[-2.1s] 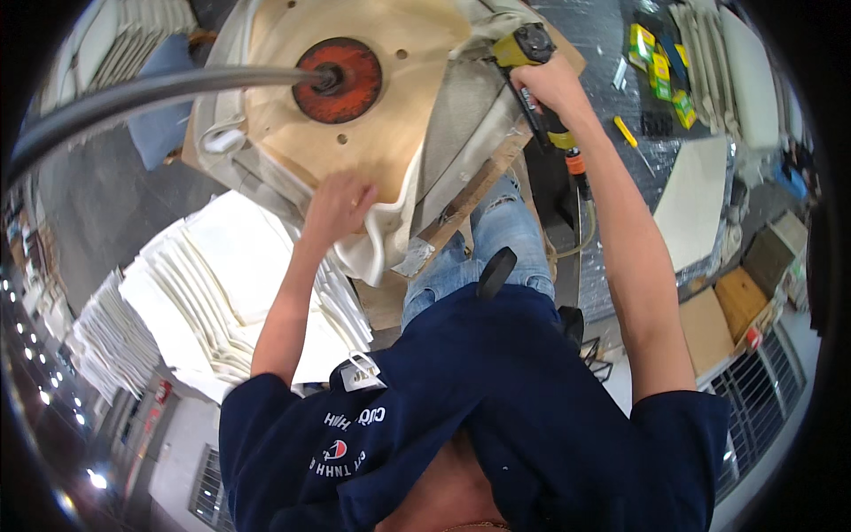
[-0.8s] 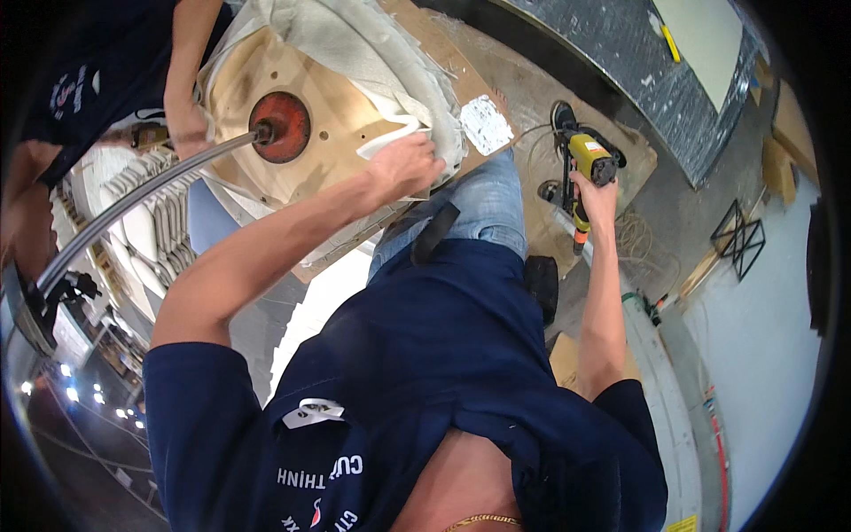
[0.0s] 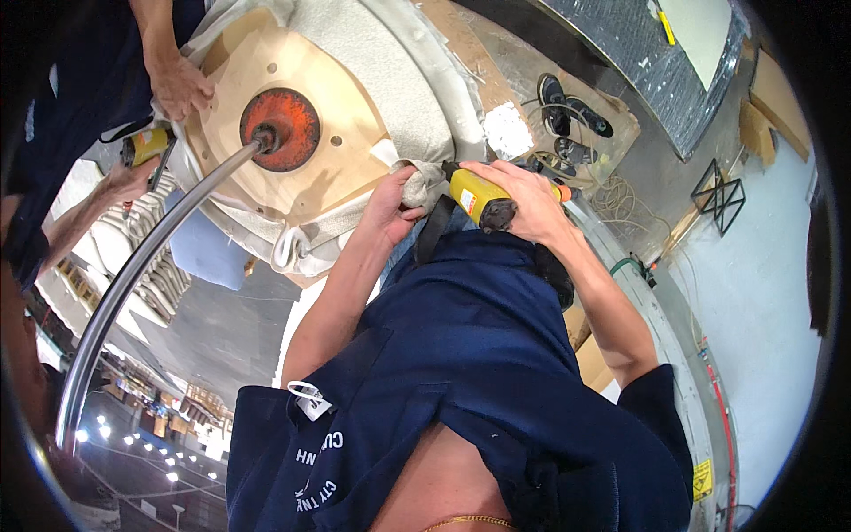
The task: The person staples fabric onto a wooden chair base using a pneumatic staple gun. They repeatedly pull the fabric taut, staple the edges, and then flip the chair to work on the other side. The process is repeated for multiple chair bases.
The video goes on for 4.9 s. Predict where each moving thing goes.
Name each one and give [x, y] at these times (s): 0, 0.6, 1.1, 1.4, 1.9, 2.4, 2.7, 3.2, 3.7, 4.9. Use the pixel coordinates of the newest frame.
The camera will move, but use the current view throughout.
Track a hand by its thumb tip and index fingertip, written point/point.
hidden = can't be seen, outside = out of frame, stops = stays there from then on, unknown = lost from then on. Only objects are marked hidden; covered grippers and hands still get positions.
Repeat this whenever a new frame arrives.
yellow pneumatic staple gun: [489, 199] [473, 191] [476, 176] [508, 167] [476, 153] [489, 154] [474, 146] [470, 132] [486, 114] [425, 100]
beige fabric cover wrapped around a plywood seat: [332, 133] [323, 137] [322, 140] [320, 144] [316, 143] [324, 142] [321, 136] [324, 135] [317, 137] [312, 132]
left hand: [415, 165]/[428, 165] [419, 157]/[428, 160] [437, 145]/[409, 136] [424, 153]/[411, 157] [418, 163]/[413, 167] [420, 159]/[419, 163] [422, 157]/[420, 165] [423, 156]/[421, 163] [422, 140]/[419, 148] [414, 140]/[416, 146]
right hand: [486, 217]/[465, 166] [471, 202]/[453, 157] [486, 191]/[452, 150] [518, 180]/[476, 142] [484, 165]/[441, 139] [500, 165]/[448, 141] [490, 153]/[436, 134] [482, 133]/[427, 124] [493, 122]/[442, 105] [447, 108]/[399, 106]

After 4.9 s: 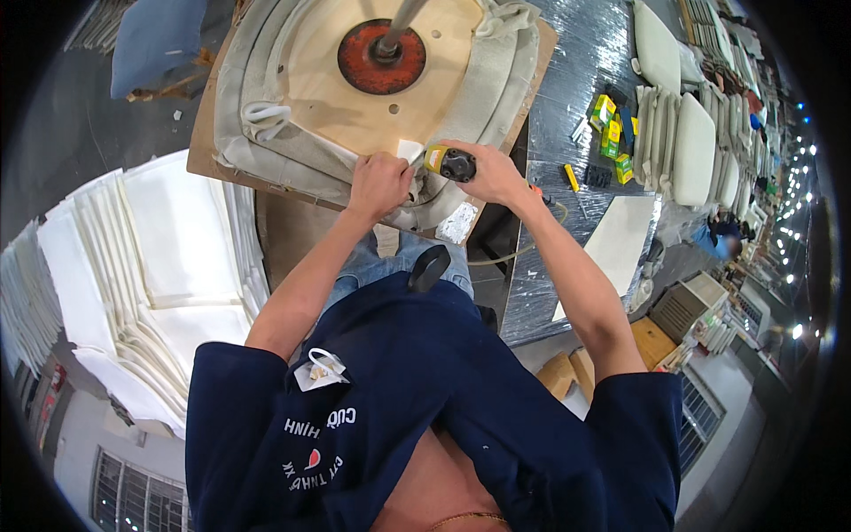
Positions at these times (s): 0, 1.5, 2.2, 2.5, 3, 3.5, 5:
yellow pneumatic staple gun: [457, 165] [517, 56] [512, 74] [505, 88] [494, 113] [475, 136] [441, 239]
beige fabric cover wrapped around a plywood seat: [378, 86] [396, 77] [389, 91] [385, 90] [380, 93] stops
left hand: [412, 172]/[402, 176] [495, 118]/[492, 86] [469, 114]/[466, 84] [460, 113]/[457, 83] [444, 116]/[433, 88] [429, 119]/[410, 90] [435, 179]/[435, 165]
right hand: [461, 182]/[441, 149] [512, 67]/[521, 68] [502, 92]/[521, 97] [492, 103]/[507, 106] [484, 129]/[499, 122] [471, 156]/[482, 149] [421, 239]/[455, 233]

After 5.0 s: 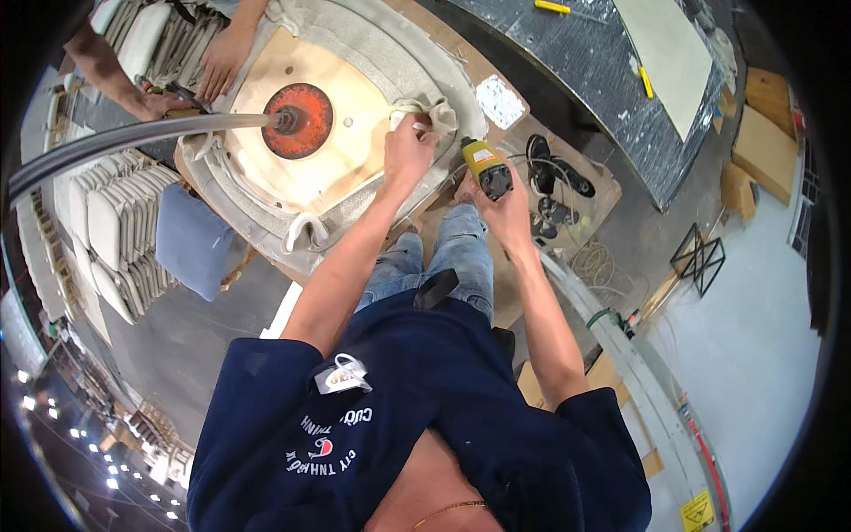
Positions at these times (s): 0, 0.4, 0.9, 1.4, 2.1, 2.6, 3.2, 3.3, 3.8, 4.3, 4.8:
yellow pneumatic staple gun: [488, 170] [484, 153] [466, 139] [463, 137] [443, 126] [475, 148] [464, 134] [463, 133] [451, 130] [439, 141] [431, 154]
left hand: [436, 132]/[425, 123] [440, 113]/[424, 115] [438, 113]/[443, 101] [449, 103]/[441, 91] [409, 110]/[413, 92] [442, 195]/[428, 156] [449, 187]/[428, 146] [449, 189]/[429, 147] [439, 199]/[413, 154] [424, 216]/[399, 171] [414, 224]/[387, 182]
right hand: [473, 186]/[494, 154] [468, 165]/[489, 146] [455, 151]/[476, 131] [448, 146]/[467, 125] [434, 138]/[450, 114] [455, 155]/[470, 170] [451, 143]/[467, 152] [451, 143]/[470, 156] [434, 142]/[458, 157] [423, 154]/[442, 165] [414, 170]/[436, 180]

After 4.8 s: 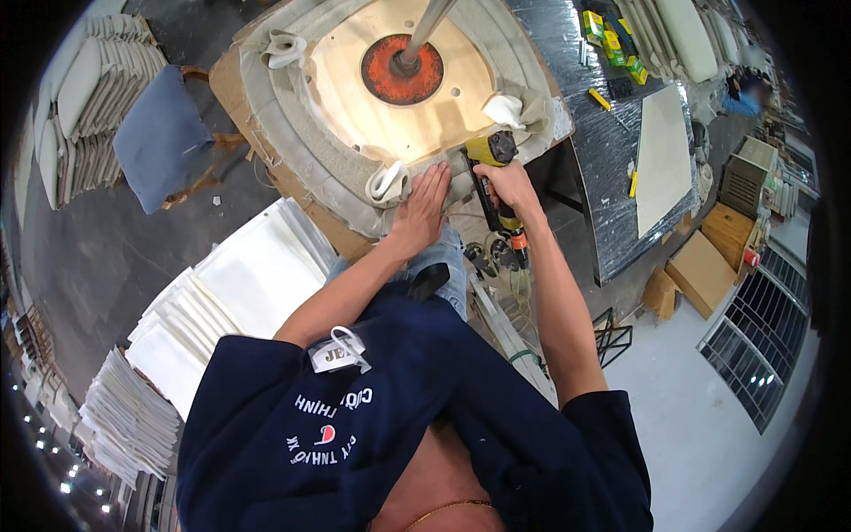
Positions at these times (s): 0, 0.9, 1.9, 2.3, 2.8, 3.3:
yellow pneumatic staple gun: [496, 166] [465, 184] [456, 210] [588, 243] [610, 209] [608, 208]
left hand: [444, 216]/[446, 169] [428, 222]/[431, 181] [336, 169]/[341, 150] [437, 212]/[428, 188] [444, 201]/[399, 187] [454, 213]/[408, 193]
right hand: [477, 171]/[487, 188] [447, 185]/[464, 201] [436, 218]/[443, 204] [565, 226]/[569, 225] [582, 214]/[601, 204] [624, 176]/[628, 182]

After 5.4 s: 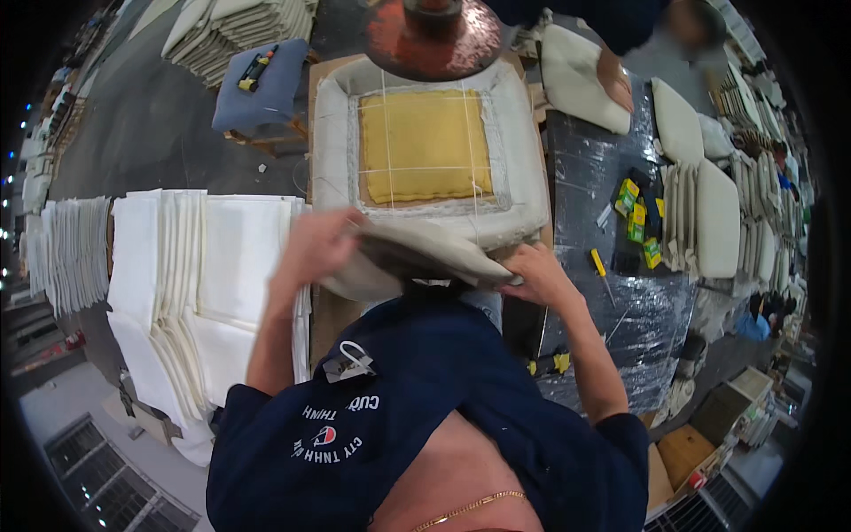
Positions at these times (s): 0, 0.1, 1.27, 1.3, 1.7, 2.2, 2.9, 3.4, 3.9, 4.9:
flat beige fabric sheet: [415, 255] [393, 244] outside outside [443, 116] [429, 131] [421, 152] [426, 170] stops
left hand: [378, 256]/[379, 243] [325, 212]/[327, 198] outside [194, 3]/outside [273, 174]/[293, 161] [300, 178]/[284, 176] [310, 196]/[297, 197] [311, 216]/[304, 216] [310, 204]/[304, 206] [309, 216]/[308, 219]
right hand: [510, 287]/[509, 271] [496, 273]/[501, 262] [606, 6]/outside [597, 21]/[591, 9] [534, 185]/[530, 173] [524, 183]/[537, 184] [524, 214]/[544, 218] [532, 228]/[539, 225] [536, 215]/[547, 215] [538, 226]/[538, 225]

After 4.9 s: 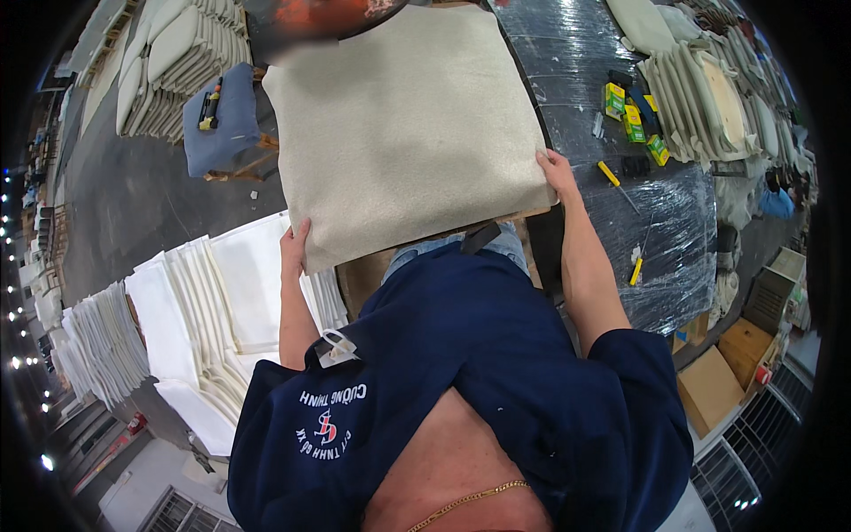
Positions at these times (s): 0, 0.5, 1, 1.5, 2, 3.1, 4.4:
flat beige fabric sheet: [410, 133] [405, 129] [398, 114] stops
plywood seat board with white foam padding: hidden hidden [208, 423] [208, 423] [200, 423] [175, 451] [147, 375]
left hand: [308, 218]/[309, 222] [311, 233]/[303, 231] [416, 364]/[415, 365] [260, 394]/[255, 404] [207, 389]/[199, 390] [142, 510]/[145, 508] [222, 408]/[220, 389]
right hand: [538, 153]/[539, 152] [540, 154]/[540, 148] [585, 193]/[584, 191] [371, 300]/[376, 297] [364, 282]/[373, 273] [248, 351]/[246, 340] [200, 332]/[190, 325]

